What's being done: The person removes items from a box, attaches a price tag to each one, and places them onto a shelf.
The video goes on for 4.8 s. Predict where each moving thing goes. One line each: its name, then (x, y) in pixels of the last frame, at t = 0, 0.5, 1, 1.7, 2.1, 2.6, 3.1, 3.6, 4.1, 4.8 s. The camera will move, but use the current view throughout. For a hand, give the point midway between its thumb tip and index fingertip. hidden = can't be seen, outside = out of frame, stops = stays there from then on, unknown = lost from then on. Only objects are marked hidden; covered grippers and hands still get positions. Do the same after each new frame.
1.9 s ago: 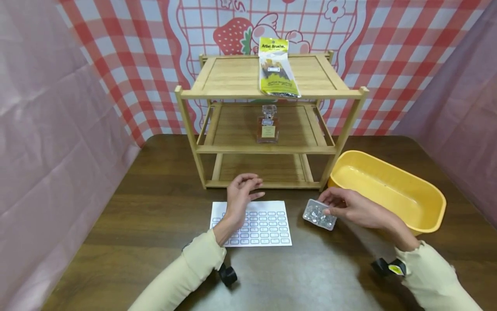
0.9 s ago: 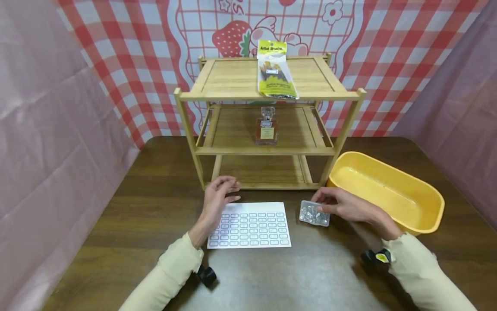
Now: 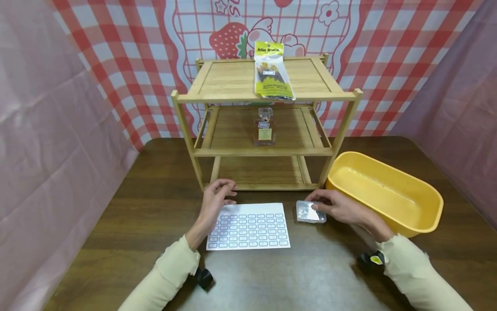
left hand: (239, 183) (238, 183) (236, 183) (229, 187) (227, 198) (222, 205) (221, 206) (220, 207) (220, 206) (221, 198)
right hand: (313, 204) (311, 203) (311, 201) (295, 201) (286, 204) (282, 205) (282, 206) (282, 206) (282, 205) (283, 200)

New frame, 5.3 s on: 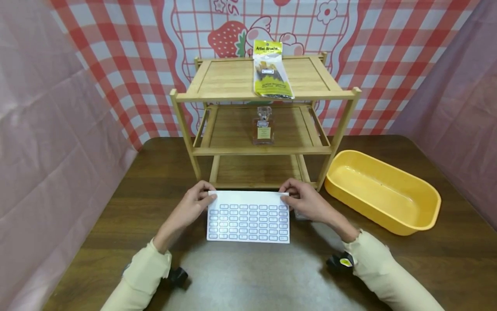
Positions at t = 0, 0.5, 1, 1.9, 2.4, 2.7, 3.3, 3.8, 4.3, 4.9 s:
small blue-bordered price sticker: (224, 206) (225, 202) (228, 203) (231, 205) (234, 207) stops
left hand: (221, 193) (228, 193) (230, 193) (234, 195) (237, 197) (237, 199) stops
right hand: (285, 196) (291, 194) (292, 194) (256, 204) (246, 208) stops

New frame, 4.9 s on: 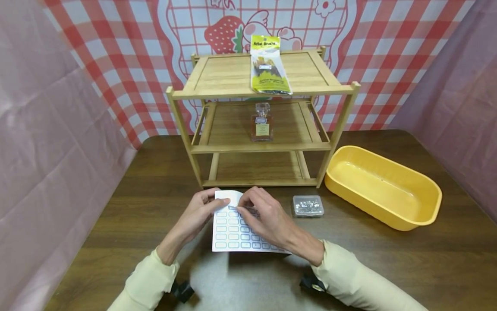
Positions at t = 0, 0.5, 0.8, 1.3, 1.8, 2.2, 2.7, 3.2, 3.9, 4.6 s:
small blue-bordered price sticker: (233, 207) (237, 205) (242, 203) (249, 201) (255, 199) (261, 196) (262, 196) (260, 198) (261, 201) (267, 200)
left hand: (235, 200) (230, 200) (226, 203) (224, 206) (225, 206) (224, 207) (225, 200) (251, 195) (261, 199) (268, 199)
right hand: (244, 208) (248, 205) (252, 202) (260, 202) (266, 198) (271, 196) (273, 196) (272, 198) (271, 200) (278, 200)

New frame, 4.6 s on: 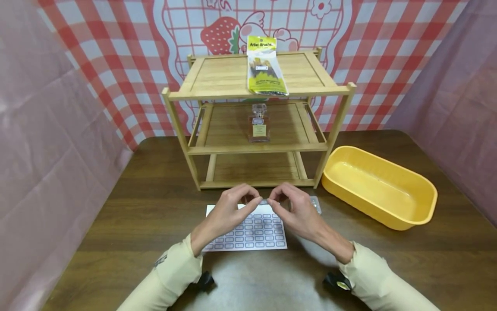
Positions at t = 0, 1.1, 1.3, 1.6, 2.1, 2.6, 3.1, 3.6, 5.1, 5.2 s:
small blue-bordered price sticker: (264, 201) (291, 201) (294, 200) (297, 200) (300, 201) (302, 203) stops
left hand: (265, 200) (292, 199) (295, 199) (297, 199) (300, 200) (302, 201) stops
right hand: (275, 201) (301, 199) (305, 200) (307, 200) (310, 202) stops

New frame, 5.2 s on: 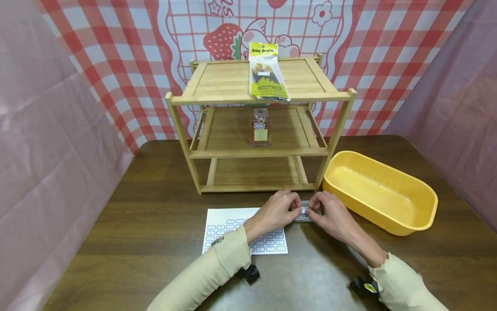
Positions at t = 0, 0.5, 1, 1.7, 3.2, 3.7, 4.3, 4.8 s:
small clear plastic box of metal pins: (305, 211) (305, 211) (305, 211) (306, 211) (305, 210) (300, 205) (295, 201) (292, 200)
small blue-bordered price sticker: (304, 210) (304, 210) (303, 210) (303, 210) (304, 209) (297, 204) (292, 200) (289, 199)
left hand: (304, 208) (303, 208) (303, 208) (303, 207) (301, 206) (287, 197) (256, 187) (228, 180)
right hand: (313, 209) (313, 209) (314, 209) (315, 205) (314, 209) (310, 204) (305, 200) (301, 200)

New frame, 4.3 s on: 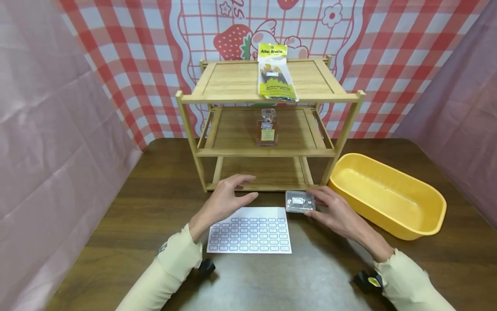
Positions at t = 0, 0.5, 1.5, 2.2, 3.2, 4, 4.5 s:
small clear plastic box of metal pins: (300, 202) (297, 201) (293, 197) (289, 195) (283, 191) (276, 183) (272, 179)
small blue-bordered price sticker: (297, 200) (295, 199) (290, 196) (286, 193) (281, 189) (275, 181) (270, 177)
left hand: (261, 186) (234, 179) (203, 165) (196, 155) (200, 147) stops
right hand: (310, 201) (306, 201) (302, 196) (298, 195) (293, 189) (286, 182) (283, 177)

